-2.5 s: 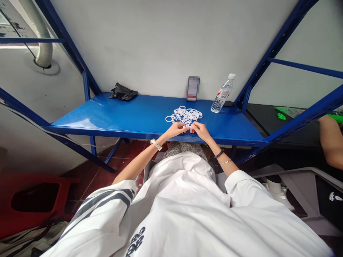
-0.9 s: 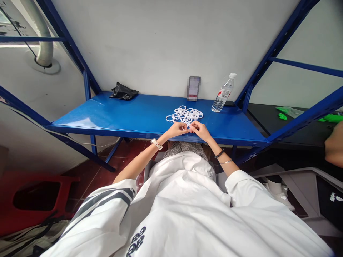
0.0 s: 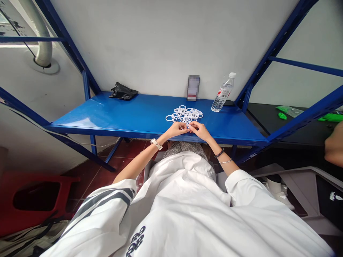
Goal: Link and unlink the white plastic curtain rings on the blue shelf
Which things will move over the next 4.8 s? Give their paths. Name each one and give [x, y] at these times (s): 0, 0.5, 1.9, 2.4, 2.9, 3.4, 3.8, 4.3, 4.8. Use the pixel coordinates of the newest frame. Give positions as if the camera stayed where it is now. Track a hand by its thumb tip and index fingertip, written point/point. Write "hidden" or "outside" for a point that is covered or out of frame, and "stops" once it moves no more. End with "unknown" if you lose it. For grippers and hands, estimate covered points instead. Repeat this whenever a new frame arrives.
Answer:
white plastic curtain ring: [188, 126] [188, 126] [193, 142] [195, 144] [193, 148] [190, 150] [190, 156] stops
left hand: [190, 130]/[184, 132] [190, 130]/[185, 133] [192, 148]/[195, 134] [189, 147]/[193, 135] [189, 149]/[193, 139] [194, 157]/[192, 142] [191, 161]/[186, 164] [187, 148]/[183, 162] [187, 148]/[183, 161]
right hand: [188, 127]/[188, 127] [188, 127]/[190, 129] [192, 147]/[193, 153] [195, 151]/[192, 154] [194, 154]/[188, 158] [194, 155]/[193, 154] [195, 157]/[194, 163] [194, 155]/[188, 158] [199, 154]/[192, 160]

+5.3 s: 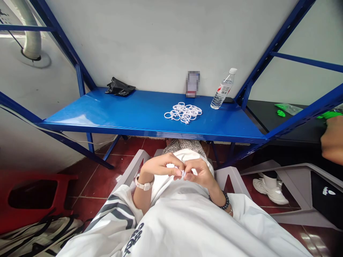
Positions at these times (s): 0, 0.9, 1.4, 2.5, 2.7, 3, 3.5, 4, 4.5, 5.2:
white plastic curtain ring: [183, 173] [194, 143] [196, 145] stops
left hand: [184, 175]/[177, 181] [192, 145]/[195, 142] [189, 147]/[199, 141] [190, 150]/[200, 142] stops
right hand: [184, 175]/[184, 181] [200, 147]/[199, 141] [199, 150]/[198, 142] [200, 149]/[196, 144] stops

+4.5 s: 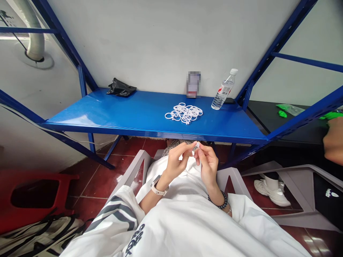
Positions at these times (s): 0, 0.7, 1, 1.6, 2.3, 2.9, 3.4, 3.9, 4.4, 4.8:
left hand: [191, 150]/[200, 144] [192, 150]/[200, 144] [193, 150]/[199, 145] [192, 150]/[199, 147] [191, 151]/[200, 147] [192, 153]/[201, 147] [191, 149]/[198, 144] [190, 148]/[197, 145] [194, 154]/[203, 152] [197, 156]/[204, 152]

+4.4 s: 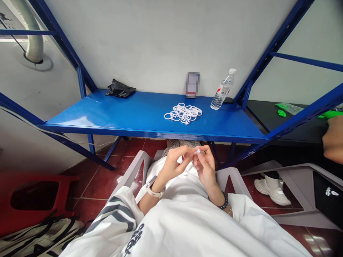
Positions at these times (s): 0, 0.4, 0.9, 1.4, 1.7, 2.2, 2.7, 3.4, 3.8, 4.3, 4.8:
left hand: [193, 154]/[202, 152] [197, 156]/[203, 152] [193, 151]/[200, 148] [194, 151]/[196, 150] [195, 151]/[196, 152] [194, 151]/[196, 150] [194, 151]/[197, 151] [191, 149]/[194, 146] [192, 148]/[191, 147] [201, 167]/[196, 151] [201, 163]/[196, 150]
right hand: [199, 152]/[197, 151] [201, 149]/[201, 150] [200, 148]/[200, 150] [196, 152]/[199, 151] [196, 152]/[199, 151] [195, 151]/[198, 150] [195, 151]/[197, 148] [198, 149]/[190, 143] [196, 151]/[194, 150] [196, 153]/[196, 154] [196, 151]/[194, 152]

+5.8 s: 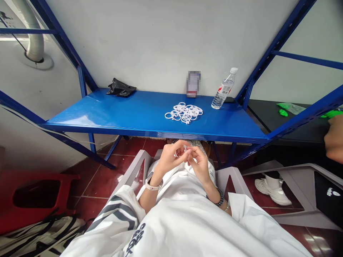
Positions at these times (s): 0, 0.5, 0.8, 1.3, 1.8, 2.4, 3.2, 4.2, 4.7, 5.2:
white plastic curtain ring: [184, 150] [182, 149] [182, 148] [183, 147] [190, 142] [187, 144] [187, 144] [188, 143] [195, 121] [196, 118]
left hand: [190, 150]/[189, 149] [195, 155]/[190, 160] [195, 153]/[189, 160] [196, 153]/[187, 163] [185, 140]/[184, 139] [182, 137]/[195, 135] [181, 138]/[191, 137] [182, 135]/[191, 137] [188, 106]/[200, 113] [194, 117]/[204, 108]
right hand: [187, 153]/[185, 151] [191, 152]/[186, 156] [190, 152]/[185, 160] [191, 150]/[188, 161] [193, 147]/[191, 156] [189, 149]/[190, 157] [187, 149]/[190, 157] [185, 149]/[191, 158] [188, 130]/[197, 137] [190, 128]/[201, 137]

